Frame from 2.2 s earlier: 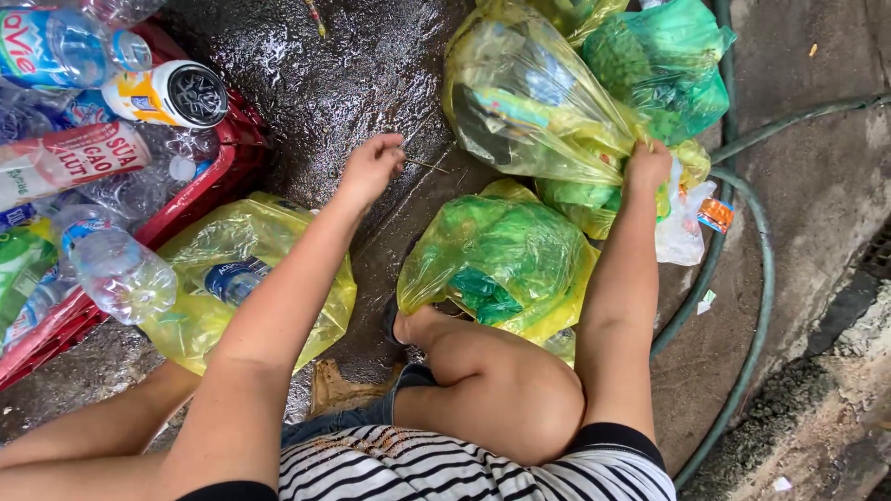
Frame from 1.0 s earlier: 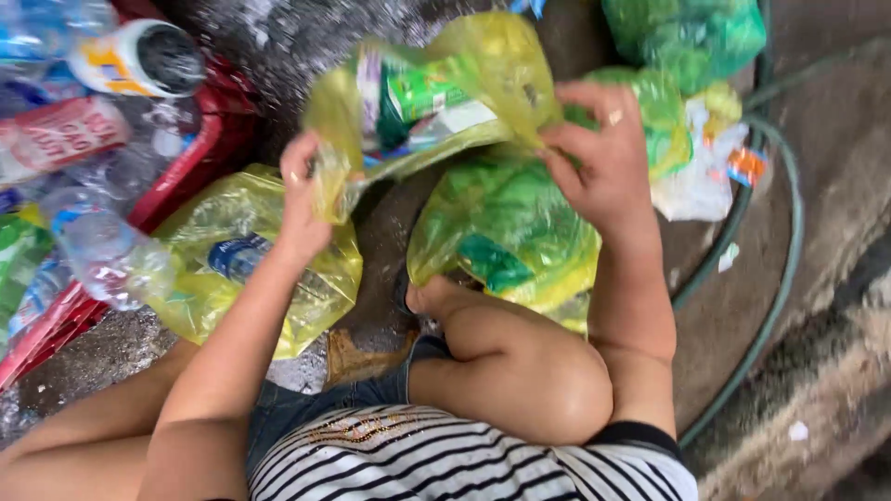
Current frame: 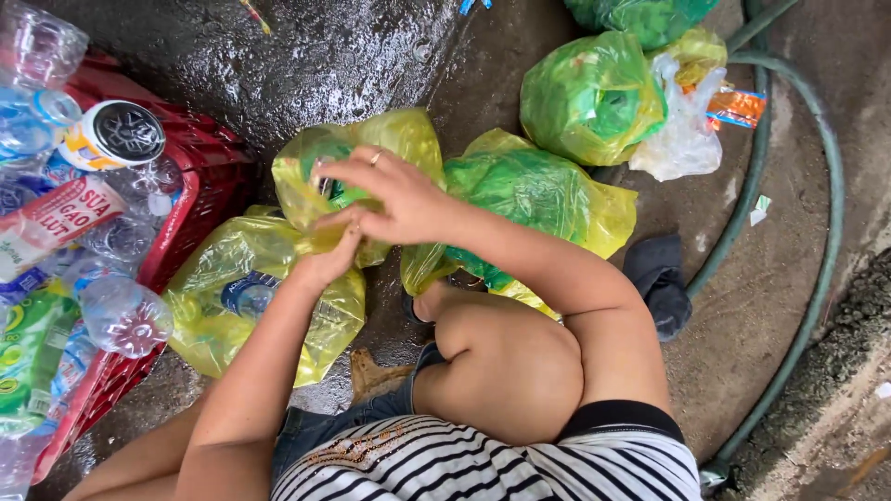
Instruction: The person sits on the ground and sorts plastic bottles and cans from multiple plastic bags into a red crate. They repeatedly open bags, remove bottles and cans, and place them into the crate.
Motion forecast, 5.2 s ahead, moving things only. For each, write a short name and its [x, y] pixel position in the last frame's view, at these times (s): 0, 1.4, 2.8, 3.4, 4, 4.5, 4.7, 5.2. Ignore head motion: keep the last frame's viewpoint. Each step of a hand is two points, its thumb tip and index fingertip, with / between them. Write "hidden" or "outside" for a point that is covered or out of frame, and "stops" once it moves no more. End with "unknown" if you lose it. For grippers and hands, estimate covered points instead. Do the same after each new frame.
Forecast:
yellow bag of wrappers: [359, 174] [365, 199] [382, 86] [645, 262] [498, 148] [452, 90] [446, 95] [425, 147]
yellow bag of green plastic: [522, 216] [522, 216] [507, 200] [522, 190] [503, 161] [524, 142] [520, 142] [466, 147]
left hand: [367, 225]/[375, 211] [330, 177]/[327, 174] [375, 231]/[369, 230] [569, 142]/[596, 49] [577, 136]/[606, 40] [521, 126]/[532, 46] [477, 131]/[475, 51] [414, 65]/[417, 10]
right hand: [361, 223]/[322, 192] [321, 157]/[307, 165] [441, 92]/[444, 63] [748, 279]/[742, 268] [522, 131]/[534, 117] [424, 74]/[436, 31] [408, 62]/[424, 11] [506, 215]/[493, 183]

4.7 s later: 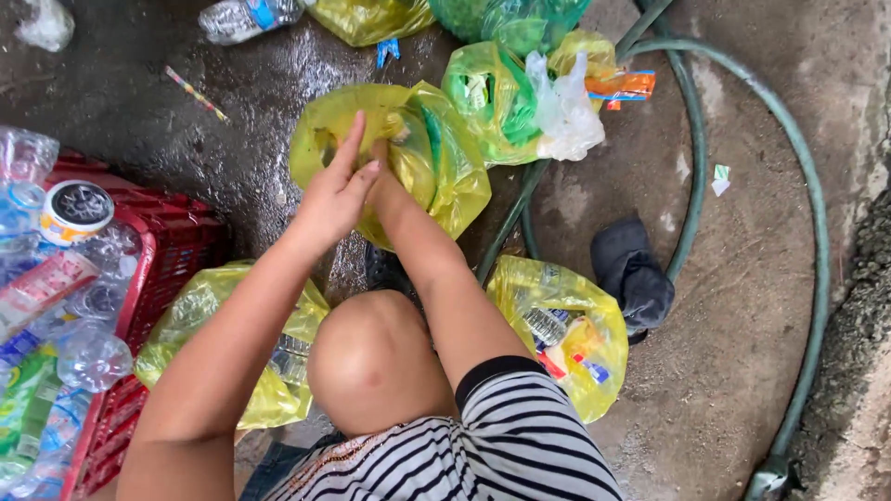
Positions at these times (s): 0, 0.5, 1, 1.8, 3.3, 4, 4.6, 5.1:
yellow bag of wrappers: [379, 156] [369, 198] [543, 205] hidden hidden hidden hidden hidden
yellow bag of green plastic: [393, 164] [383, 185] [550, 197] [571, 230] stops
knotted olive-yellow bag: [199, 5] [199, 5] [199, 5] [199, 5] [174, 68] [79, 250] [142, 335] [257, 174]
yellow bag of mixed bottles: [369, 17] [369, 17] [369, 17] [369, 17] [350, 78] [292, 250] [270, 242] [252, 235]
small whitish clear bag: hidden hidden hidden outside [271, 61] [283, 136] stops
left hand: [381, 170]/[361, 114] [326, 138]/[320, 102] [523, 95]/[517, 94] [358, 168]/[359, 170] [261, 136]/[253, 131] [84, 230]/[55, 223] [66, 327]/[59, 316] [143, 325]/[143, 307]
right hand: [340, 140]/[343, 103] [473, 244]/[453, 218] unknown

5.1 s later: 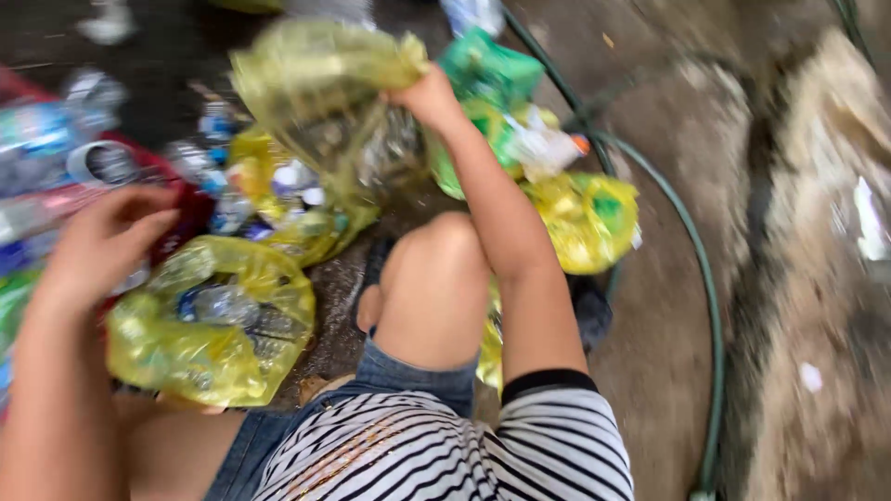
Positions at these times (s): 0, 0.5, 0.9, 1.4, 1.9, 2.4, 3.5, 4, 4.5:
knotted olive-yellow bag: [331, 97] [689, 80] [645, 133] stops
clear purple-label bottle: hidden hidden [251, 170] [251, 170] [235, 170] [84, 278] outside hidden hidden
left hand: [167, 222]/[166, 209] [202, 227]/[200, 221] [275, 243]/[261, 221] [189, 275]/[155, 240] [210, 285]/[168, 251] [122, 326]/[48, 313] outside unknown
right hand: [382, 93]/[386, 76] [703, 20]/[706, 14] [314, 140]/[296, 108] [296, 165]/[270, 128] [230, 137]/[240, 114] [67, 150]/[108, 171] [21, 240]/outside [120, 132]/[100, 122] [230, 241]/[199, 212]

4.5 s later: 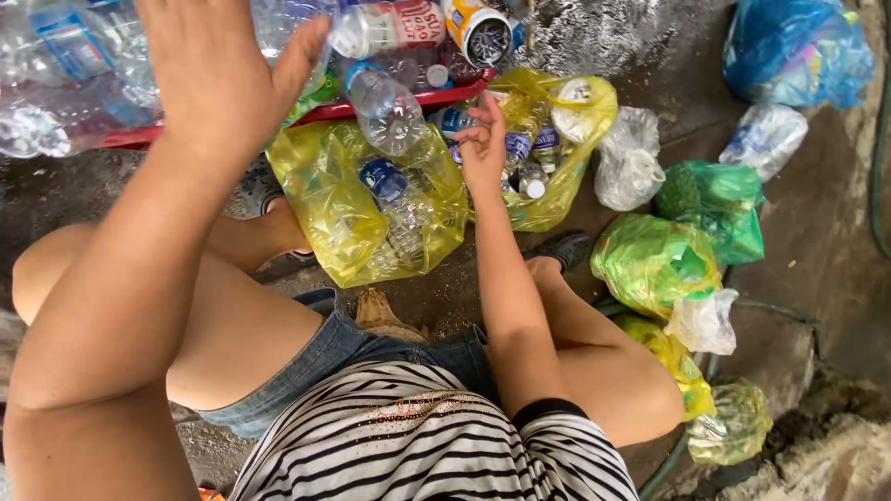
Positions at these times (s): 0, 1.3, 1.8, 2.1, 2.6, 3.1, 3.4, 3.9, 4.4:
open yellow bag of small bottles: [369, 198] [369, 198] [369, 198] [369, 198] [369, 198] [351, 181] [355, 188] [373, 243] [373, 243]
small blue-capped bottle: [454, 122] [463, 175] [404, 230] [413, 217] [381, 227] [394, 273] stops
purple-label bottle with yellowish liquid: [515, 145] [515, 145] [515, 145] [515, 145] [515, 145] [515, 145] [512, 138] [528, 140] [544, 237]
right hand: [464, 138]/[482, 99] [492, 177]/[487, 158] [401, 212]/[411, 196] [400, 217]/[430, 197] [366, 242]/[389, 205] [432, 215]/[427, 212] [487, 156]/[524, 141] [529, 167]/[531, 162] [623, 195]/[606, 184]

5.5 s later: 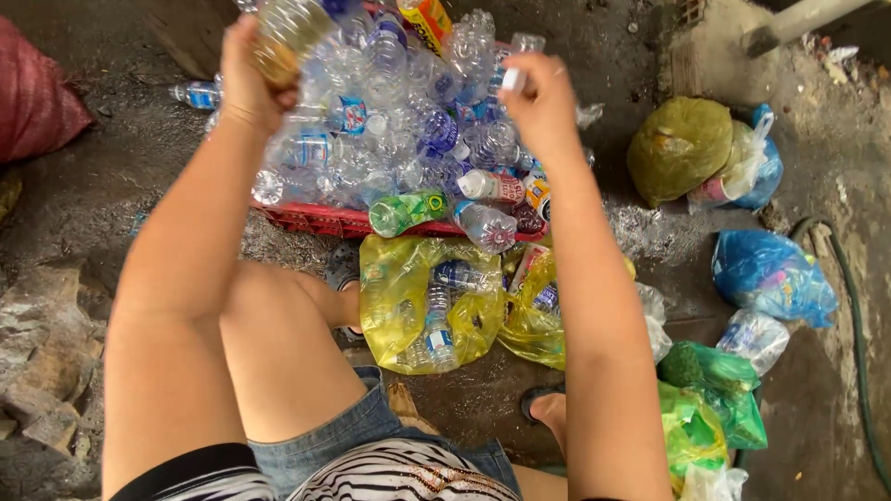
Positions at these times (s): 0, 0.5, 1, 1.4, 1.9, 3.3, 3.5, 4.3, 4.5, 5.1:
open yellow bag of small bottles: [432, 303] [432, 303] [432, 303] [432, 303] [432, 303] [432, 303] [432, 303] [432, 303] [433, 293] [454, 287]
clear round bottle with blue cap: [486, 225] [486, 225] [486, 225] [509, 239] [455, 317] hidden hidden hidden hidden hidden
clear purple-label bottle: [577, 272] [577, 272] [586, 305] [579, 310] [593, 298] [437, 146] [460, 156] hidden hidden [457, 184]
red and white drink can: [491, 186] [491, 186] [491, 186] [491, 186] [491, 186] [491, 186] [506, 208] [453, 317] [459, 313] [422, 281]
right hand: [503, 88]/[514, 56] [578, 246]/[590, 220] [570, 286]/[584, 278] [594, 312]/[609, 312] [627, 301]/[633, 313] [490, 184]/[501, 151] [486, 239]/[483, 195] [448, 334]/[452, 303] [451, 330]/[464, 300] [431, 317]/[441, 291]

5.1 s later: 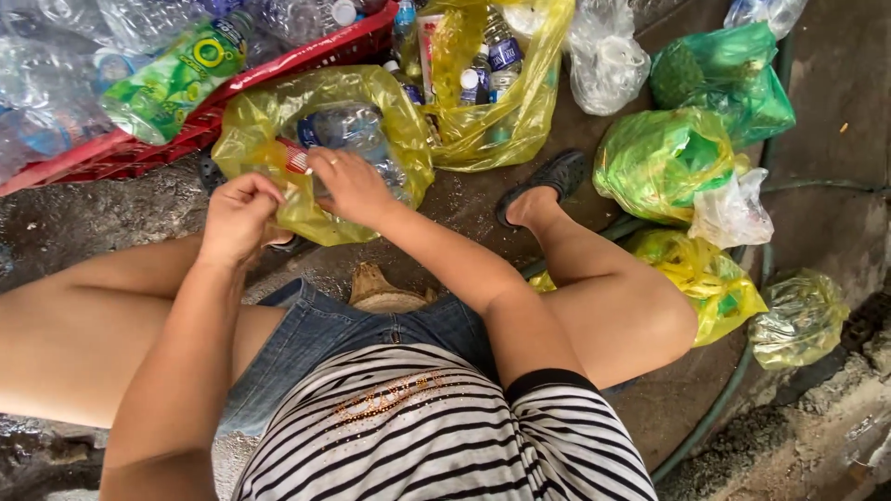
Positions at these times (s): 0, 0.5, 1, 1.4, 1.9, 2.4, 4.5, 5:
open yellow bag of small bottles: [323, 150] [339, 175] [326, 181] [326, 181] [327, 168] [337, 162] [293, 161] [293, 161]
red and white drink can: [295, 160] [312, 207] [312, 207] [312, 207] [312, 207] hidden hidden hidden
small blue-capped bottle: [501, 84] [500, 105] [493, 108] [364, 59] [336, 151] [343, 173] [343, 173] hidden
small white-capped purple-label bottle: [475, 79] [475, 79] [475, 79] [475, 79] [475, 79] [479, 90] [556, 398] [506, 332]
left hand: [272, 192]/[276, 192] [287, 194]/[275, 189] [364, 170]/[360, 121] [309, 95]/[270, 41] [300, 148]/[268, 130] [270, 146]/[247, 123] unknown
right hand: [324, 196]/[314, 162] [486, 91]/[490, 73] [497, 113]/[508, 86] [409, 56]/[401, 54] [333, 171]/[336, 125] [479, 77]/[481, 68] [560, 388]/[546, 382] [484, 334]/[507, 328]

